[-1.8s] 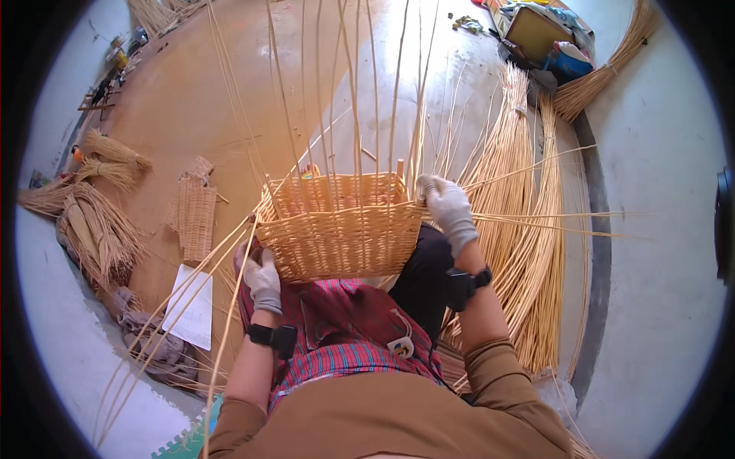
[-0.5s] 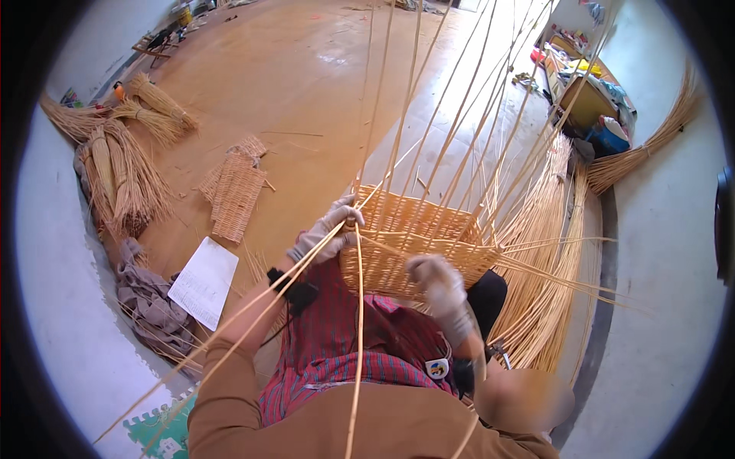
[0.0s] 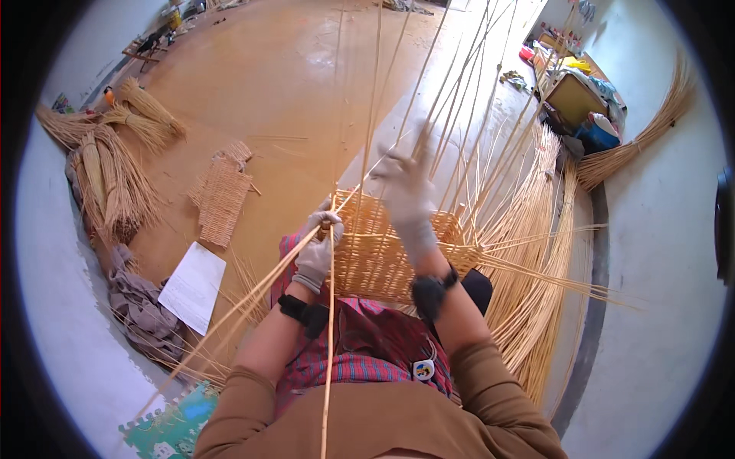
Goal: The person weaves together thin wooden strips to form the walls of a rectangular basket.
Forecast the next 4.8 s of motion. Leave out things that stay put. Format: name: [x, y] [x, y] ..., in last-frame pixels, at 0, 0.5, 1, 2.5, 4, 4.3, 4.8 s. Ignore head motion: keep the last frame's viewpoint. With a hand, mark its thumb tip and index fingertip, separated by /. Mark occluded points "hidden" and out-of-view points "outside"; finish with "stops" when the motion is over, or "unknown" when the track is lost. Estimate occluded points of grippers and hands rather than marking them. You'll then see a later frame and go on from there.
left hand: [341, 226]/[336, 219] [374, 236]/[376, 233] [395, 230]/[381, 217] [318, 250]/[316, 224] [393, 252]/[419, 226] [434, 258]/[452, 228] [436, 259]/[463, 240]
right hand: [393, 179]/[405, 153] [446, 254]/[445, 246] [465, 235]/[475, 219] [351, 174]/[353, 158] [455, 202]/[467, 183] [494, 232]/[496, 222] [483, 244]/[491, 252]

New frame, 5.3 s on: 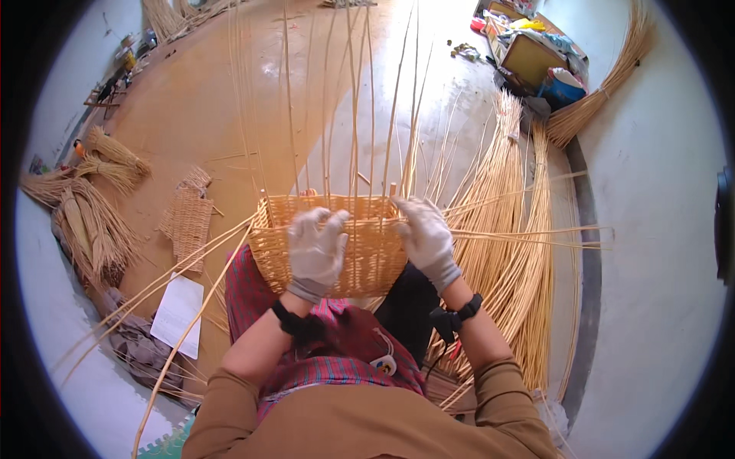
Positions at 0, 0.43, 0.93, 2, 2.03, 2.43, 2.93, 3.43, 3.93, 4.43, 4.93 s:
left hand: [348, 242]/[350, 213] [331, 239]/[338, 206] [337, 237]/[355, 211] [271, 244]/[268, 233] [273, 242]/[268, 232] [272, 234]/[266, 231] [310, 226]/[308, 219] [314, 224]/[308, 232] [360, 249]/[368, 208] [388, 246]/[405, 223] [388, 246]/[406, 222]
right hand: [397, 221]/[397, 202] [348, 217]/[368, 221] [364, 245]/[367, 216] [335, 248]/[331, 245] [351, 235]/[347, 234] [272, 158]/[288, 118] [354, 260]/[355, 248] [341, 183]/[343, 162] [397, 193]/[405, 171] [429, 245]/[448, 228] [408, 243]/[423, 216]

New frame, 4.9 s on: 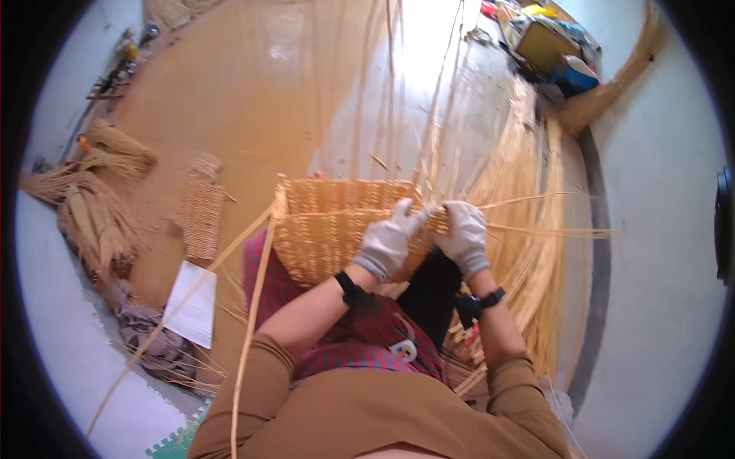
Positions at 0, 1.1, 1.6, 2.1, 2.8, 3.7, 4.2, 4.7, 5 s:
left hand: [412, 233]/[430, 209] [310, 252]/[307, 250] [321, 250]/[318, 224] [326, 231]/[324, 191] [361, 235]/[364, 199] [410, 232]/[426, 201] [411, 230]/[432, 203] [412, 231]/[434, 206] [418, 227]/[433, 205]
right hand: [430, 229]/[446, 203] [363, 256]/[357, 247] [362, 168]/[357, 163] [334, 147]/[334, 98] [399, 193]/[401, 180] [452, 194]/[462, 170] [449, 198]/[448, 183] [448, 207]/[463, 217] [446, 201]/[457, 206]

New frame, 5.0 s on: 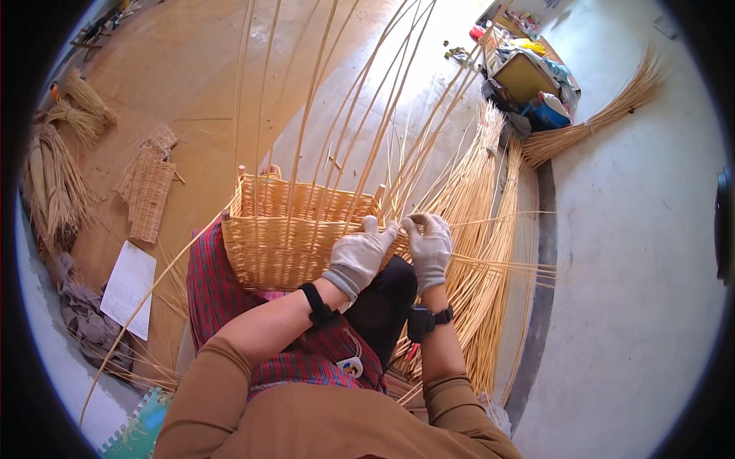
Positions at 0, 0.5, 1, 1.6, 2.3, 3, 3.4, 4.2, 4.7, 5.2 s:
left hand: [374, 242]/[392, 222] [372, 246]/[388, 229] [241, 230]/[229, 207] [238, 236]/[244, 225] [270, 225]/[255, 195] [273, 224]/[252, 196] [273, 223]/[254, 198] [247, 217]/[257, 211] [260, 215]/[257, 208] [254, 207]/[248, 201]
right hand: [406, 220]/[416, 226] [410, 228]/[409, 231] [205, 280]/[185, 249] [294, 245]/[264, 255] [304, 221]/[295, 207] [241, 307]/[233, 303] [282, 297]/[272, 292] [337, 224]/[347, 217] [336, 210]/[342, 204] [364, 217]/[364, 205]

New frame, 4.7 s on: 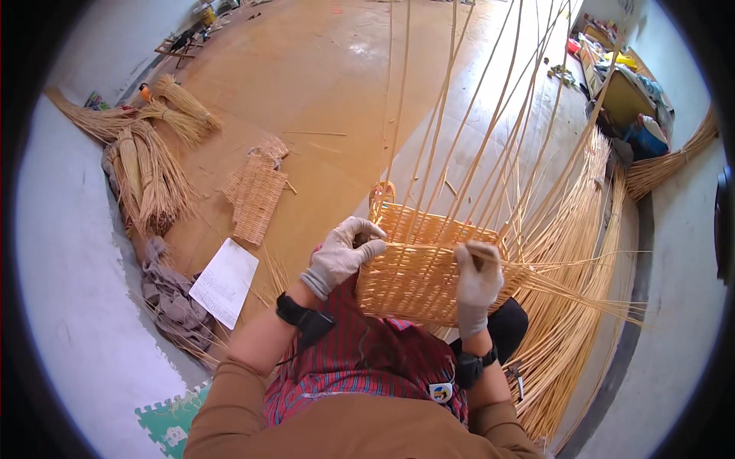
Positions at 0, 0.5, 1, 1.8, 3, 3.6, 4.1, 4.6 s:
rectangular woven wicker basket: [434, 264] [434, 268] [431, 268] [443, 275] [401, 262] [420, 264] [481, 253] [423, 252]
left hand: [382, 244]/[379, 236] [377, 234]/[370, 227] [430, 232]/[420, 234] [476, 246]/[461, 241] [484, 251]/[485, 240] [458, 258]/[459, 234] [461, 190]/[460, 147] [397, 266]/[383, 224]
right hand: [458, 247]/[465, 241] [484, 256]/[485, 243] [473, 206]/[492, 175] [518, 245]/[526, 233] [395, 374]/[364, 333] [516, 316]/[512, 312] [556, 289]/[540, 265] [445, 300]/[467, 271]

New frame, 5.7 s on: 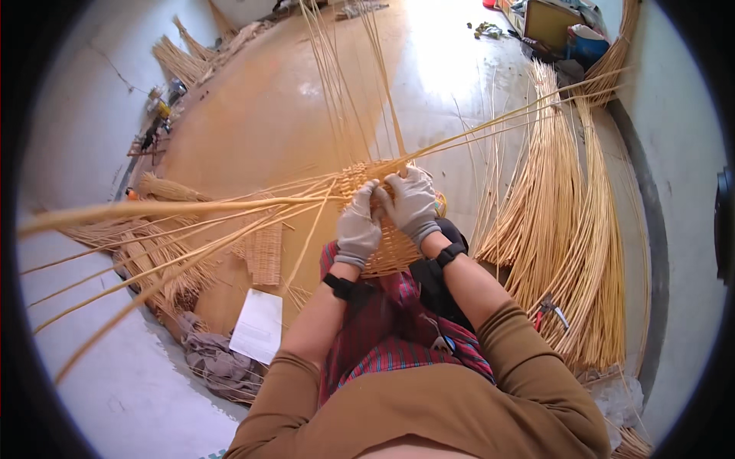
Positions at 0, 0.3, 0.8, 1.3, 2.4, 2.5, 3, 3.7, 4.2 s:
left hand: [377, 211]/[374, 188] [339, 213]/[320, 214] [337, 203]/[348, 201] [351, 192]/[355, 193] [356, 223]/[344, 216] [357, 223]/[346, 216] [361, 222]/[354, 214] [398, 216]/[379, 179] [399, 224]/[373, 181]
right hand: [381, 194]/[389, 183] [391, 217]/[394, 196] [304, 224]/[284, 194] [352, 168]/[354, 156] [435, 235]/[421, 228] [428, 258]/[409, 253] [384, 199]/[367, 187] [439, 147]/[434, 146] [397, 124]/[393, 125]

